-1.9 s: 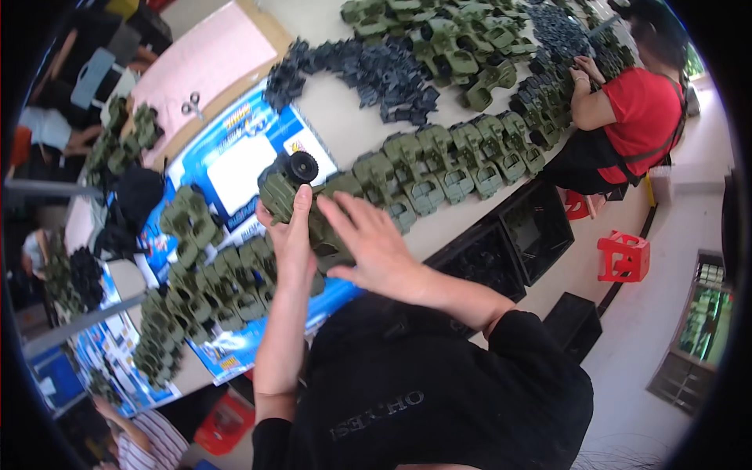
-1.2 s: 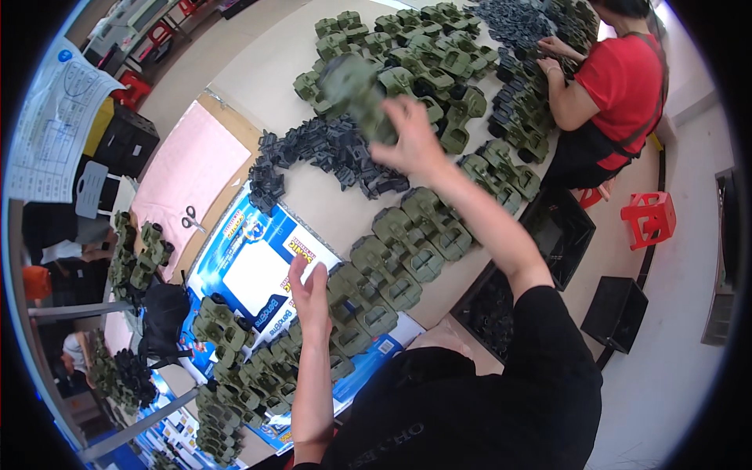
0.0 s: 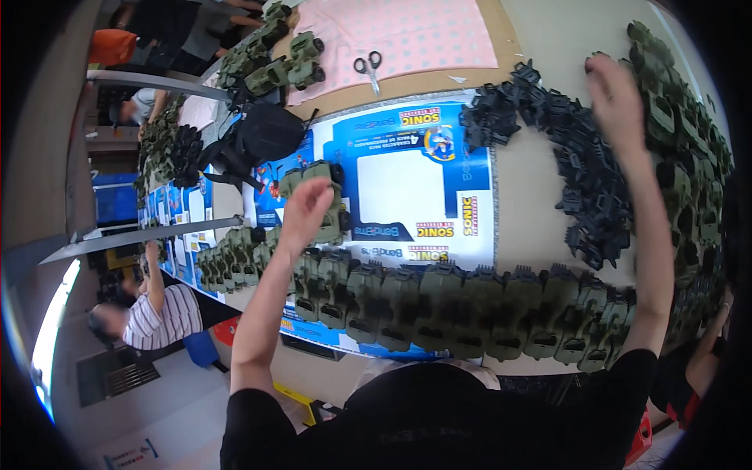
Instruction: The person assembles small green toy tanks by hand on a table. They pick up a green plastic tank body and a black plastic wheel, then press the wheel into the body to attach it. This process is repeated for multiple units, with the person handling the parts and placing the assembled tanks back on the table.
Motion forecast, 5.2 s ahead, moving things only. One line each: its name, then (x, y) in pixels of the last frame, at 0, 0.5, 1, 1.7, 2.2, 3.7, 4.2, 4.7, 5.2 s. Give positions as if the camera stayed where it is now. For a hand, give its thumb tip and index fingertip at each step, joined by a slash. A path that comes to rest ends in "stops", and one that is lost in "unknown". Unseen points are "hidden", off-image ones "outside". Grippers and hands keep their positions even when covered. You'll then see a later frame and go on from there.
green toy vehicle: (269, 76) (278, 68) (276, 67) (367, 257) (422, 361) (361, 396) (361, 395) (361, 401) (364, 401)
green toy vehicle: (304, 61) (304, 61) (324, 60) (438, 183) stops
black plastic grille piece: hidden hidden hidden hidden hidden (548, 182) (440, 337) (454, 341) (440, 362)
left hand: (330, 195)/(327, 182) (289, 55)/(267, 58) (273, 63)/(271, 60) (364, 319)/(384, 299) (403, 386)/(412, 330) (403, 389)/(400, 334) (398, 391)/(388, 327) (396, 404)/(397, 341) (401, 404)/(396, 346)
right hand: (593, 79)/(593, 61) (365, 128)/(363, 99) (329, 90)/(332, 62) (453, 240)/(465, 194) (461, 344)/(458, 284) (542, 190)/(548, 171) (431, 350)/(439, 306) (441, 352)/(456, 331) (433, 349)/(435, 346)

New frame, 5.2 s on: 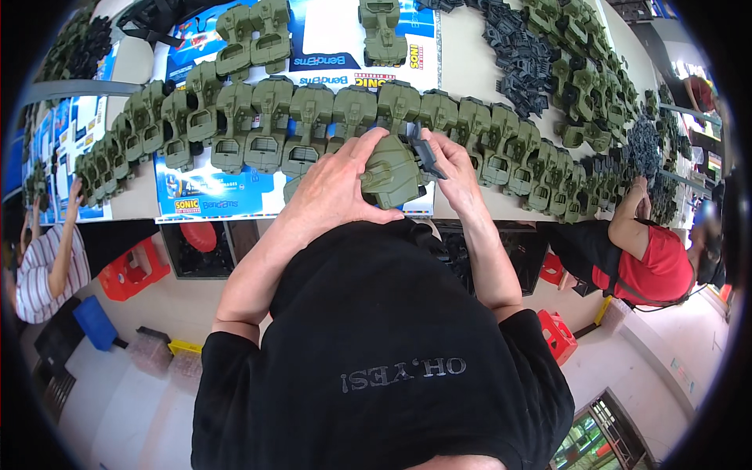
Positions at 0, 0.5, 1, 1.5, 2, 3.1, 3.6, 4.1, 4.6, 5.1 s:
green toy vehicle: (378, 179) (380, 187) (380, 193) (368, 202) (371, 202) (371, 211) (370, 234) (377, 267) (354, 194) (350, 179)
black plastic grille piece: (427, 156) (441, 127) (425, 166) (430, 166) (429, 165) (429, 195) (422, 221) (427, 277) (422, 164) (399, 127)
left hand: (396, 218)/(384, 129) (396, 225)/(385, 140) (400, 228)/(388, 145) (417, 222)/(379, 164) (417, 226)/(375, 163) (391, 241)/(404, 167) (385, 270)/(395, 189) (379, 309)/(400, 226) (382, 202)/(391, 138) (360, 159)/(391, 130)
right hand: (425, 130)/(413, 147) (448, 116)/(448, 118) (455, 153)/(432, 154) (453, 129)/(415, 151) (448, 129)/(417, 147) (442, 144)/(392, 163) (421, 161)/(368, 181) (426, 220)/(384, 216) (447, 101)/(384, 109) (413, 141)/(403, 106)

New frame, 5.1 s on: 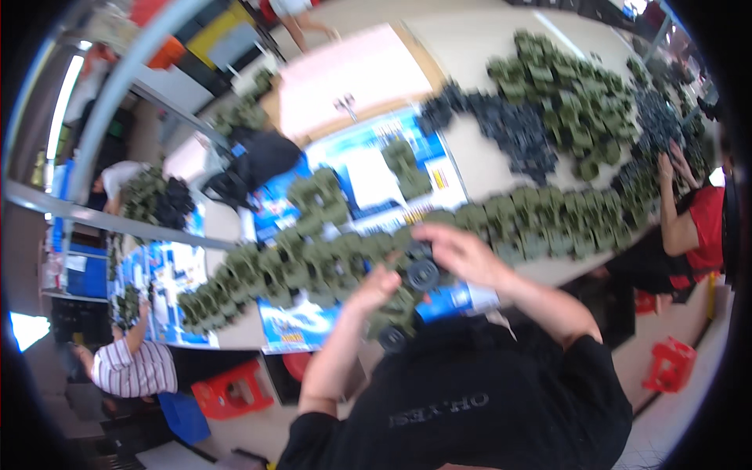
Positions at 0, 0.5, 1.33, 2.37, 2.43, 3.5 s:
green toy vehicle: (399, 294) (406, 297) (537, 162) (580, 67) (574, 67) hidden
green toy vehicle: (407, 168) (407, 168) (407, 168) (407, 168) (393, 171) (417, 250)
left hand: (395, 279)/(423, 251) (396, 256)/(416, 260) (524, 166)/(487, 154) (402, 175)/(365, 181) (400, 163)/(351, 172) (430, 285)/(402, 216)
right hand: (429, 255)/(419, 234) (413, 258)/(420, 239) (538, 206)/(555, 169) (578, 62)/(582, 54) (566, 60)/(568, 53) (435, 272)/(419, 217)

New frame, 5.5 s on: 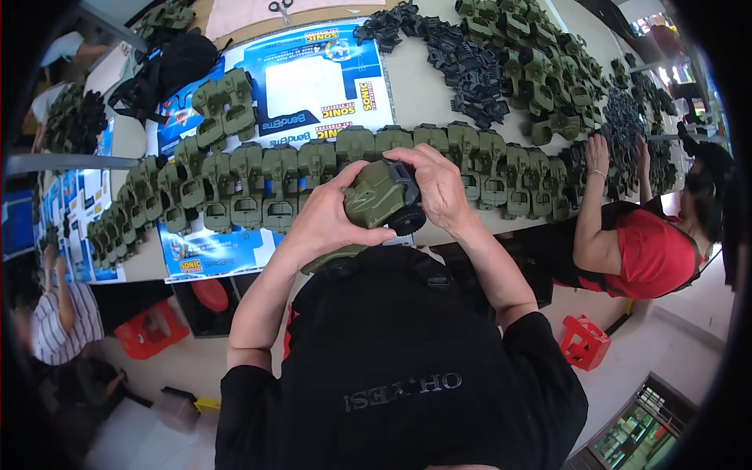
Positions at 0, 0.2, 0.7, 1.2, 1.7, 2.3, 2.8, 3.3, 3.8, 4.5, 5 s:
green toy vehicle: (367, 209) (369, 217) (376, 212) (378, 210) (374, 214) (365, 227) (369, 267) (376, 254) (371, 252) (378, 254) (417, 213)
black plastic grille piece: (405, 182) (422, 167) (422, 169) (414, 161) (413, 166) (406, 214) hidden hidden hidden hidden (457, 177)
left hand: (389, 237)/(370, 171) (404, 232)/(376, 174) (416, 225)/(376, 177) (416, 224)/(375, 179) (411, 224)/(376, 182) (387, 255)/(361, 190) (365, 287)/(379, 231) (349, 278)/(384, 223) (375, 274)/(377, 224) (385, 280)/(390, 211) (462, 229)/(431, 177)
right hand: (413, 166)/(394, 159) (447, 130)/(396, 154) (438, 142)/(397, 153) (434, 136)/(396, 150) (426, 146)/(396, 152) (400, 187)/(385, 194) (400, 234)/(367, 228) (409, 228)/(376, 218) (388, 206)/(353, 223) (385, 195)/(360, 216) (459, 140)/(425, 162)

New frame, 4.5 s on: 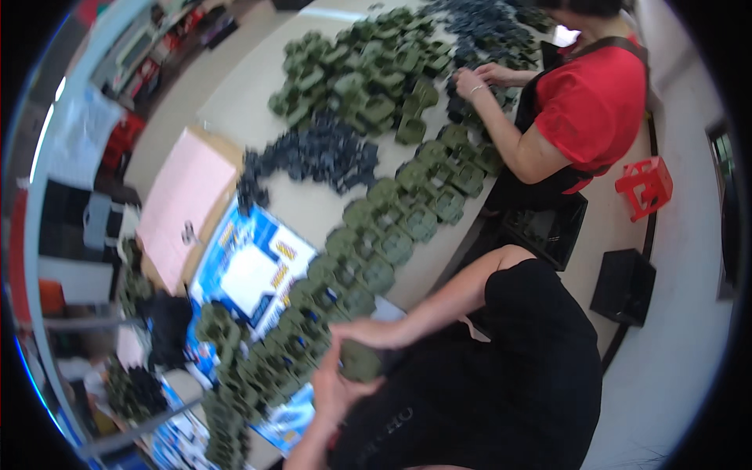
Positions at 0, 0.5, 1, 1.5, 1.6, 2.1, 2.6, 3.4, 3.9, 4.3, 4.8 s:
green toy vehicle: (358, 362) (355, 319) (366, 367) (367, 383) (365, 383) (333, 364) (349, 295) (441, 190) (404, 215) (370, 211) (362, 252)
black plastic grille piece: hidden (361, 266) (376, 321) (387, 364) (385, 366) (337, 324) (356, 239) (479, 162) (414, 181) (367, 186) (361, 240)
left hand: (376, 375)/(338, 333) (372, 319)/(340, 290) (362, 367)/(367, 331) (369, 390)/(369, 343) (369, 391)/(369, 347) (292, 346)/(345, 329) (302, 262)/(359, 257) (470, 171)/(441, 137) (410, 198)/(395, 177) (399, 223)/(340, 184) (389, 270)/(329, 230)
right hand: (330, 323)/(332, 346) (330, 248)/(337, 274) (324, 300)/(337, 334) (343, 338)/(349, 358) (343, 340)/(348, 360) (298, 305)/(305, 332) (408, 177)/(365, 190) (467, 92)/(422, 78) (456, 103)/(420, 96) (425, 185)/(402, 183) (363, 234)/(353, 221)

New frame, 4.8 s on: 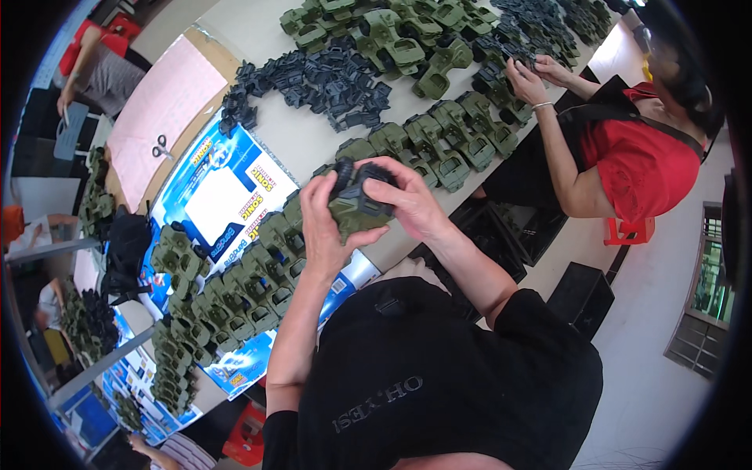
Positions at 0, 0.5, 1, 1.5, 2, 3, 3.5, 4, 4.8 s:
green toy vehicle: (360, 202) (347, 147) outside outside (475, 0) hidden hidden hidden hidden
green toy vehicle: (167, 258) (167, 258) (167, 258) (167, 258) (167, 258) (167, 258) (167, 258) (175, 252) (204, 226)
green toy vehicle: (183, 250) (183, 250) (183, 250) (183, 250) (183, 250) (183, 250) (183, 250) (182, 222) (179, 198)
black plastic grille piece: hidden hidden hidden hidden hidden hidden (341, 67) (357, 66) (327, 75)
left hand: (383, 227)/(328, 169) (345, 130)/(310, 125) (317, 216)/(313, 208) (312, 263)/(310, 256) (310, 281)/(307, 278) (280, 280)/(274, 270) (282, 273)/(275, 262) (203, 245)/(169, 248) (232, 236)/(216, 213)
right hand: (368, 182)/(357, 165) (360, 197)/(373, 144) (420, 1)/outside outside (477, 8)/outside (324, 48)/(349, 42) (332, 74)/(354, 70) (356, 78)/(376, 70) (214, 193)/(219, 172)

